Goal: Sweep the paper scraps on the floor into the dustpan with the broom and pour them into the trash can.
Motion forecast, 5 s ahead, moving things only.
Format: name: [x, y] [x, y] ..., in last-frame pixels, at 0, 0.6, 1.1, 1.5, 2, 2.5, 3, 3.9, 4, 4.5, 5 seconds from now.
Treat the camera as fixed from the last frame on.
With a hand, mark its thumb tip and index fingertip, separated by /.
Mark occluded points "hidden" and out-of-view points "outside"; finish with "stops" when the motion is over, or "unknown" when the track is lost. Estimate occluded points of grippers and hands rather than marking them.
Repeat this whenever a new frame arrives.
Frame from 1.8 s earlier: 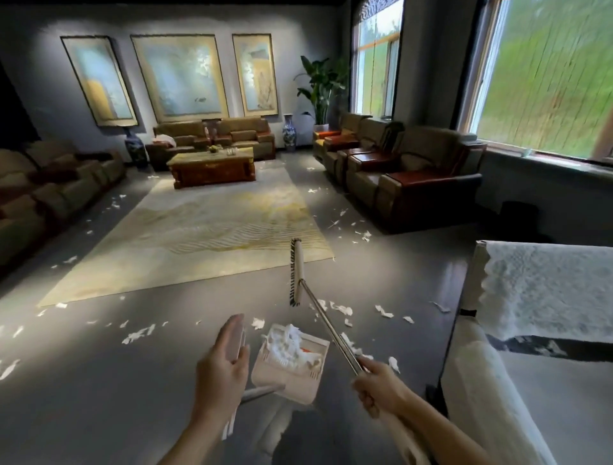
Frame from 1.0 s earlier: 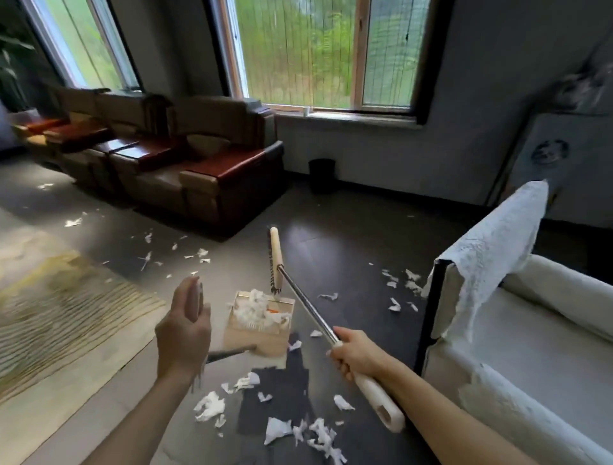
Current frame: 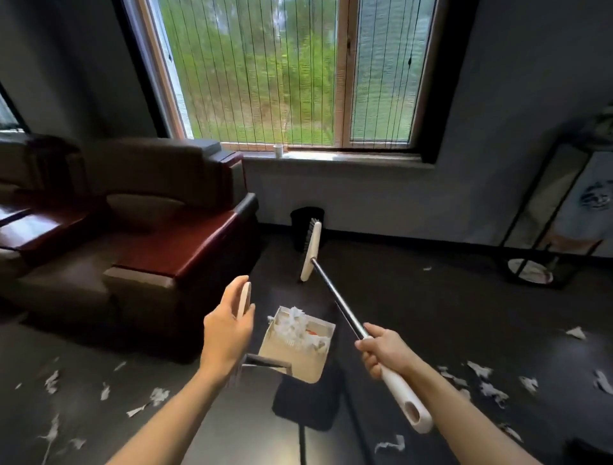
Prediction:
white broom with metal pole: [343, 305] [307, 201] [305, 173] [309, 163] [315, 167] [316, 167] [317, 180] [319, 173] [317, 172] [306, 212] [263, 360]
beige long-handled dustpan: [297, 347] [264, 188] [271, 151] [278, 149] [285, 155] [293, 156] [296, 160] [286, 140] [281, 146] [260, 217] [233, 301]
heap of crumpled white paper: [297, 330] [266, 182] [272, 146] [283, 149] [291, 157] [296, 161] [305, 217] [305, 217] [305, 217] [305, 217] hidden
left hand: [253, 305]/[247, 277] [242, 174]/[239, 159] [262, 143]/[265, 133] [276, 166]/[288, 166] [293, 180]/[286, 182] [290, 197]/[284, 196] [283, 204]/[280, 204] [290, 160]/[286, 154] [286, 132]/[282, 127] [292, 189]/[304, 178] [283, 297]/[305, 294]
right hand: [358, 350]/[364, 323] [310, 217]/[320, 212] [302, 184]/[313, 182] [305, 175]/[315, 175] [310, 179]/[321, 178] [310, 179]/[322, 177] [310, 192]/[321, 191] [313, 184]/[325, 185] [311, 183]/[323, 183] [286, 225]/[305, 226] [224, 358]/[244, 378]

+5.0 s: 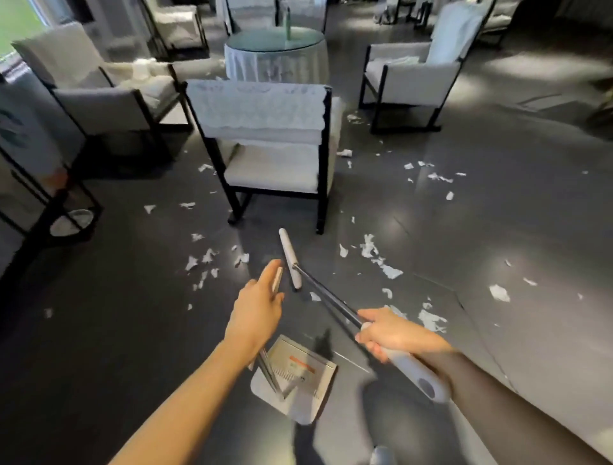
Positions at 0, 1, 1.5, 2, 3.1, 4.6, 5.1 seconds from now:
white broom with metal pole: [337, 303] [511, 133] [548, 81] [557, 51] [511, 19] [459, 13] [424, 5]
beige long-handled dustpan: [295, 380] [477, 145] [516, 94] [531, 64] [508, 19] [454, 18] [428, 7]
left hand: [279, 289]/[276, 254] [477, 97]/[480, 82] [510, 59]/[514, 46] [525, 35]/[528, 27] [499, 6]/[498, 1] [445, 14]/[442, 11] [421, 3]/outside
right hand: [360, 343]/[356, 324] [523, 151]/[527, 145] [553, 91]/[557, 87] [564, 58]/[561, 58] [518, 24]/[516, 22] [466, 12]/[463, 14] [429, 7]/[428, 6]

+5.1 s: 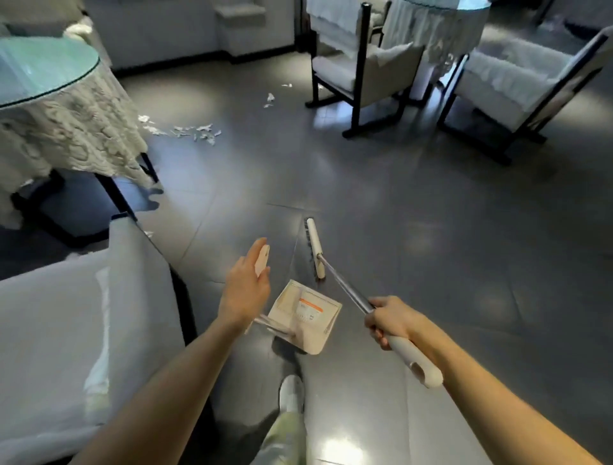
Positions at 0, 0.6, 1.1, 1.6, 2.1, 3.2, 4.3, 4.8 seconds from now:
white broom with metal pole: [349, 289] [282, 140] [274, 75] [268, 37] [269, 23] [259, 22] [279, 18] [265, 4]
beige long-handled dustpan: [304, 317] [247, 151] [251, 76] [251, 40] [248, 27] [249, 19] [258, 3] outside
left hand: [267, 265]/[265, 236] [232, 118]/[226, 101] [231, 52]/[225, 40] [234, 21]/[231, 12] [238, 16]/[235, 10] [239, 14]/[240, 11] outside outside
right hand: [369, 325]/[357, 315] [296, 155]/[293, 154] [284, 82]/[282, 82] [274, 41]/[275, 43] [275, 26]/[275, 30] [265, 19]/[264, 27] [278, 17]/[279, 23] [266, 2]/[267, 8]

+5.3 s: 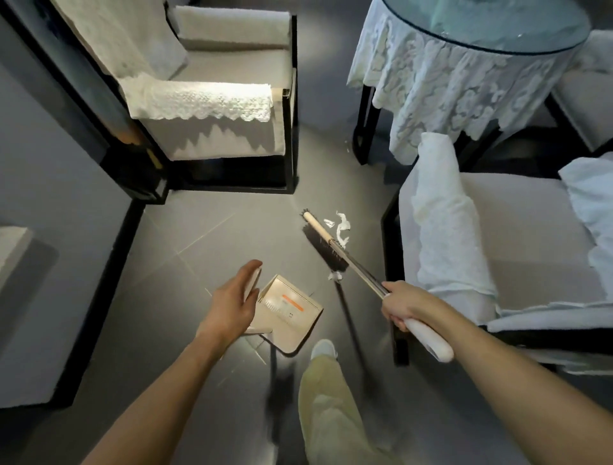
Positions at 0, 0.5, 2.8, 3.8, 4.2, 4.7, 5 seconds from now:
white broom with metal pole: [369, 279] [374, 214] [346, 94] [406, 108] [372, 106] [333, 85] [299, 103]
beige long-handled dustpan: [285, 314] [313, 231] [333, 53] [356, 64] [357, 62] [333, 62] [306, 76]
left hand: [257, 288]/[260, 261] [290, 211]/[292, 190] [335, 49]/[345, 24] [352, 58]/[367, 42] [365, 50]/[383, 38] [346, 49]/[358, 40] [332, 66]/[345, 59]
right hand: [392, 315]/[378, 304] [392, 234]/[386, 232] [358, 99]/[351, 103] [394, 119]/[402, 125] [363, 115]/[368, 119] [315, 90]/[325, 98] [271, 102]/[290, 117]

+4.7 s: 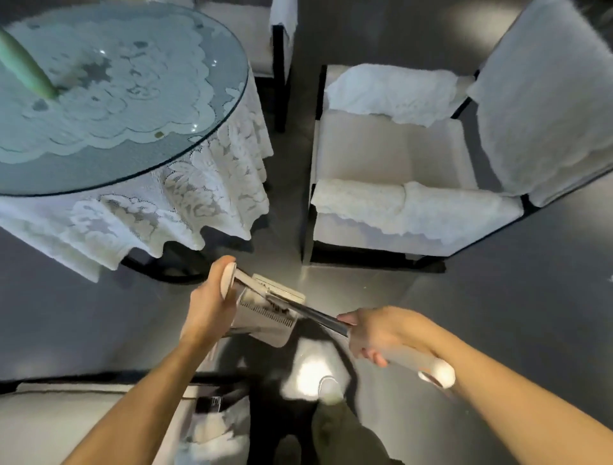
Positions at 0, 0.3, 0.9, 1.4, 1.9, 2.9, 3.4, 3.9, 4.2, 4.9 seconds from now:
white broom with metal pole: [316, 315] [401, 383] outside outside outside outside outside outside outside outside
beige long-handled dustpan: [268, 313] [328, 370] outside outside outside outside outside outside outside outside
cluster of torn white paper scraps: hidden outside outside outside outside outside outside outside [610, 241] [595, 221]
left hand: [233, 284]/[238, 261] [312, 316]/[324, 292] outside outside outside outside outside outside outside outside
right hand: [358, 351]/[336, 331] [443, 449]/[417, 400] outside outside outside outside outside outside outside outside

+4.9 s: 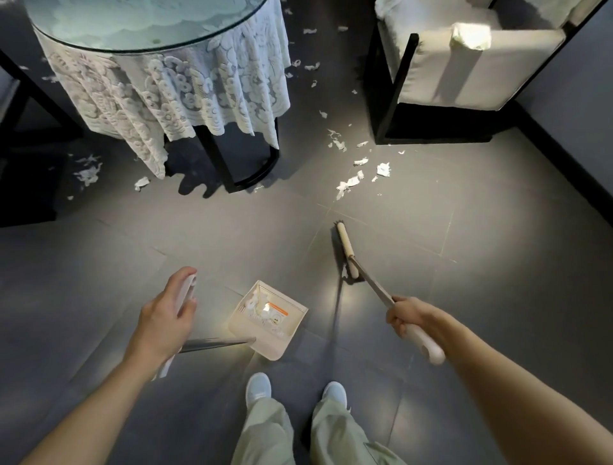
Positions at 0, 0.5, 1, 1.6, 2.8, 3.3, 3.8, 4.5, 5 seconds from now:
white broom with metal pole: [374, 284] [267, 304] [309, 221] [401, 113] [426, 99] [476, 84] [440, 110] [407, 54] [383, 56]
beige long-handled dustpan: [267, 320] [212, 307] [237, 230] [332, 113] [360, 82] [405, 82] [408, 89] [367, 65] [356, 39]
clump of white paper scraps: [358, 178] [358, 178] [358, 178] [358, 178] [366, 82] [411, 82] [410, 85] [368, 62] hidden
left hand: [193, 298]/[194, 271] [166, 272]/[171, 249] [210, 192]/[214, 175] [307, 92]/[311, 79] [348, 60]/[353, 48] [383, 68]/[385, 55] [383, 66]/[383, 52] [339, 50]/[337, 36] [331, 24]/[329, 12]
right hand: [394, 323]/[384, 313] [281, 345]/[274, 336] [333, 255]/[324, 235] [415, 132]/[409, 127] [450, 113]/[441, 111] [498, 93]/[484, 103] [467, 116]/[449, 121] [426, 64]/[416, 66] [401, 61]/[391, 68]

